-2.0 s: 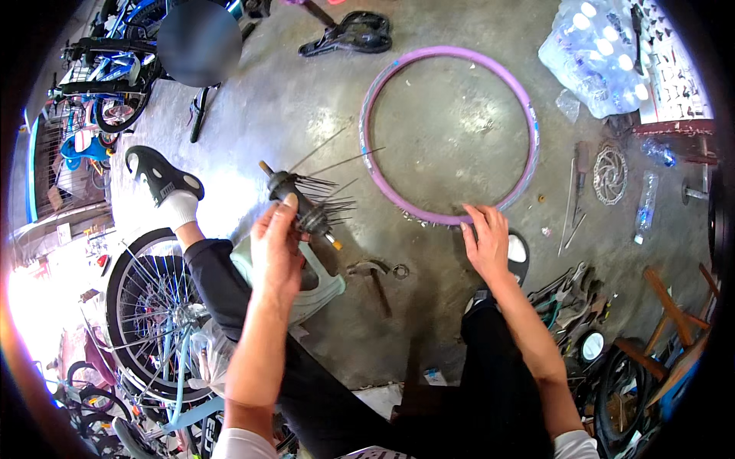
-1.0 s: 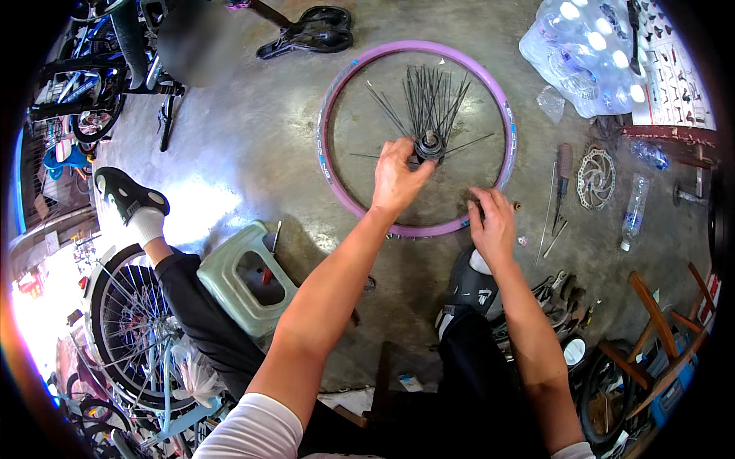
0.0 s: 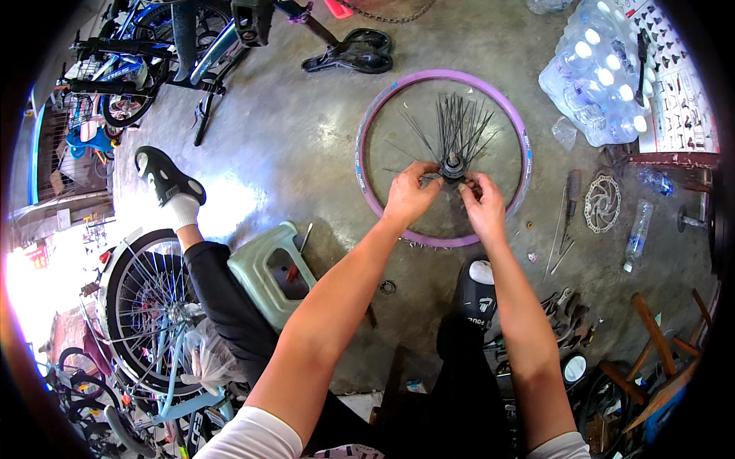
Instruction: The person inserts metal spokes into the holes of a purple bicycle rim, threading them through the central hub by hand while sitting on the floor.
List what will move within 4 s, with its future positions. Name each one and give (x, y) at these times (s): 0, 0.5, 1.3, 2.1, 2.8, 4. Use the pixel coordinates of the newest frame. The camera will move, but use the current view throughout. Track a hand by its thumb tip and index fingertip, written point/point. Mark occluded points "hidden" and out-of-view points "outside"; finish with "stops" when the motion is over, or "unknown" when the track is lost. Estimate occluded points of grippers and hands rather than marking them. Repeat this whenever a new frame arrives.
left hand: (439, 182)/(434, 166) (428, 147)/(437, 136) (427, 218)/(425, 220) (435, 217)/(440, 222) (436, 214)/(441, 219) (442, 208)/(449, 210)
right hand: (465, 186)/(469, 176) (462, 188)/(472, 171) (475, 164)/(478, 172) (491, 206)/(483, 203) (489, 191)/(491, 181) (495, 193)/(500, 187)

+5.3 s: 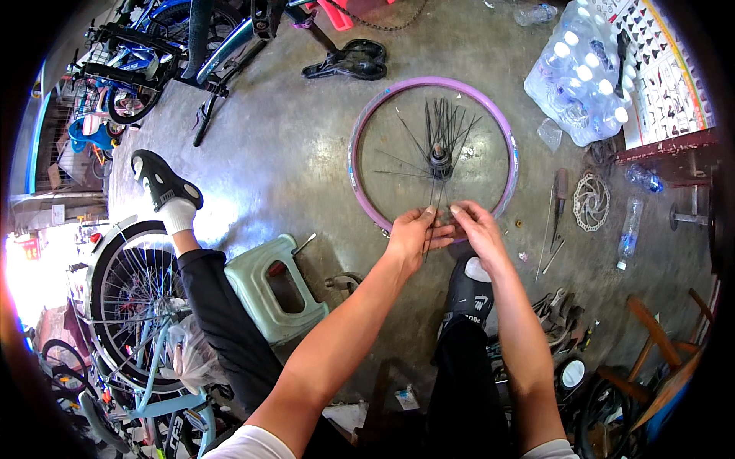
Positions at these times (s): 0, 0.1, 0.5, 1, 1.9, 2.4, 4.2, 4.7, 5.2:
left hand: (433, 207)/(440, 214) (430, 206)/(436, 212) (429, 205)/(433, 209) (420, 206)/(421, 211) (421, 208)/(421, 213) (422, 209)/(424, 215) stops
right hand: (455, 210)/(453, 209) (447, 207)/(439, 211) (438, 205)/(432, 209) (434, 204)/(428, 206) (461, 184)/(472, 179) (432, 206)/(443, 209) (450, 140)/(451, 153) (454, 147)/(453, 153) (456, 151)/(456, 151)

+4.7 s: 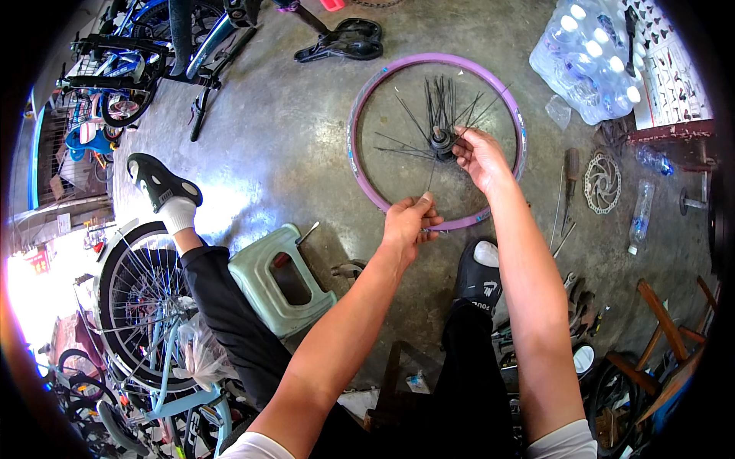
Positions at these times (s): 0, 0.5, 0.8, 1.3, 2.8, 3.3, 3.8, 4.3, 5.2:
left hand: (430, 194)/(432, 204) (429, 195)/(433, 204) (428, 195)/(433, 205) (427, 195)/(432, 206) (439, 198)/(444, 202) (460, 199)/(465, 205) (463, 192)/(469, 201) (460, 193)/(465, 201) (459, 193)/(463, 202)
right hand: (459, 127)/(459, 133) (462, 132)/(462, 131) (459, 135)/(454, 118) (476, 161)/(481, 157) (477, 204)/(473, 207) (470, 217)/(470, 214) (463, 231)/(474, 224) (481, 230)/(484, 237) (463, 230)/(477, 222)

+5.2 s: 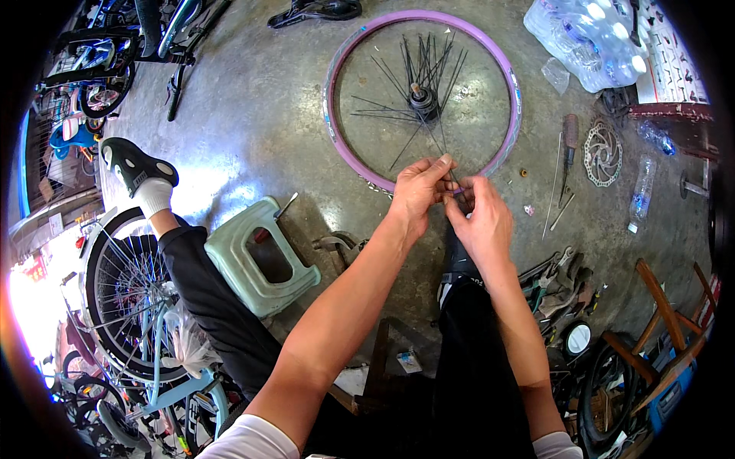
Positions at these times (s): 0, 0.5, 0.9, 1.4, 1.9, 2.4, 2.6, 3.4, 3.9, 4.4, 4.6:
left hand: (448, 157)/(452, 166) (450, 153)/(456, 163) (457, 146)/(464, 155) (477, 143)/(474, 151) (464, 149)/(463, 156) (464, 152)/(465, 155) (462, 149)/(467, 151) stops
right hand: (452, 198)/(468, 189) (477, 189)/(484, 187) (488, 190)/(497, 186) (522, 192)/(524, 190) (500, 186)/(499, 197) (503, 178)/(503, 189) (507, 173)/(504, 182) (516, 172)/(506, 178) (520, 171)/(511, 176) (502, 150)/(515, 149) (504, 149)/(519, 142)

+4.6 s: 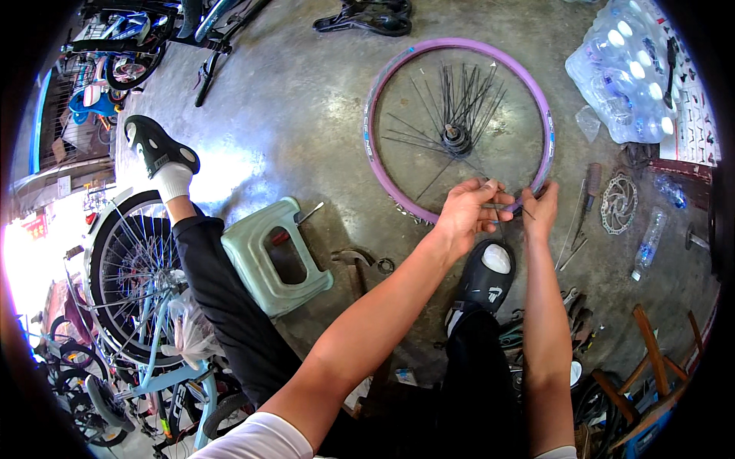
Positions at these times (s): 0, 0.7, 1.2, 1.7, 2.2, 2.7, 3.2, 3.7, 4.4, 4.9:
purple bicycle rim: (458, 132) (472, 132) (468, 128) (457, 136) (462, 138) (477, 153) (490, 140) (499, 166) (495, 162) (489, 136)
left hand: (494, 182)/(499, 189) (495, 178)/(501, 186) (494, 177)/(500, 187) (497, 177)/(502, 185) (496, 179)/(503, 186) (493, 176)/(500, 186) (488, 181)/(494, 188) (486, 183)/(492, 190) (483, 183)/(490, 190) (478, 186)/(485, 193)
right hand: (528, 187)/(543, 182) (568, 158)/(581, 148) (501, 213)/(513, 219) (550, 188)/(562, 184) (507, 209)/(525, 212) (547, 203)/(533, 221) (571, 219)/(550, 239) (587, 220)/(558, 234) (589, 214)/(561, 229) (604, 199)/(579, 215)

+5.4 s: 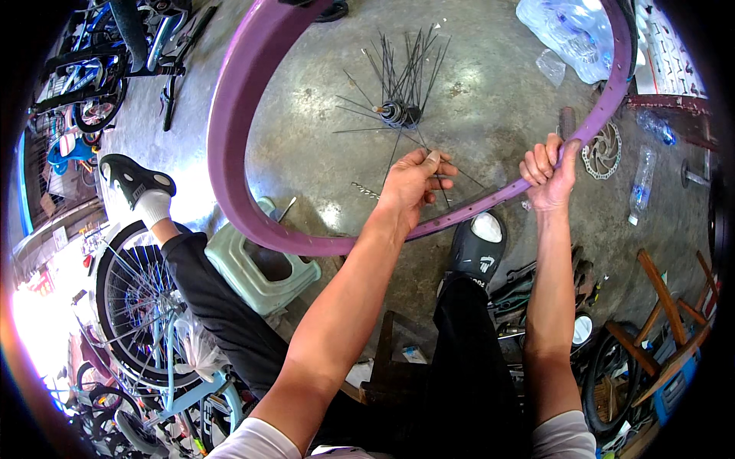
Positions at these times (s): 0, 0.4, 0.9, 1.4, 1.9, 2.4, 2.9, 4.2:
purple bicycle rim: (421, 98) (418, 103) (399, 90) (387, 94) (388, 94) (393, 88) (422, 113) (398, 104)
black wheel hub with spokes: (397, 114) (398, 113) (407, 110) (408, 112) (408, 113) (410, 109) (404, 111) (402, 97)
left hand: (437, 154)/(445, 160) (438, 154)/(446, 160) (443, 158)/(451, 160) (444, 161)/(451, 163) (443, 162)/(450, 163) (441, 161)/(449, 162) (436, 159)/(445, 163) (425, 141)/(437, 153)
right hand: (578, 140)/(554, 161) (578, 139)/(554, 161) (564, 128)/(545, 153) (554, 121)/(537, 148) (552, 120)/(535, 146) (537, 107)/(528, 136) (522, 102)/(520, 128) (517, 118)/(507, 120)

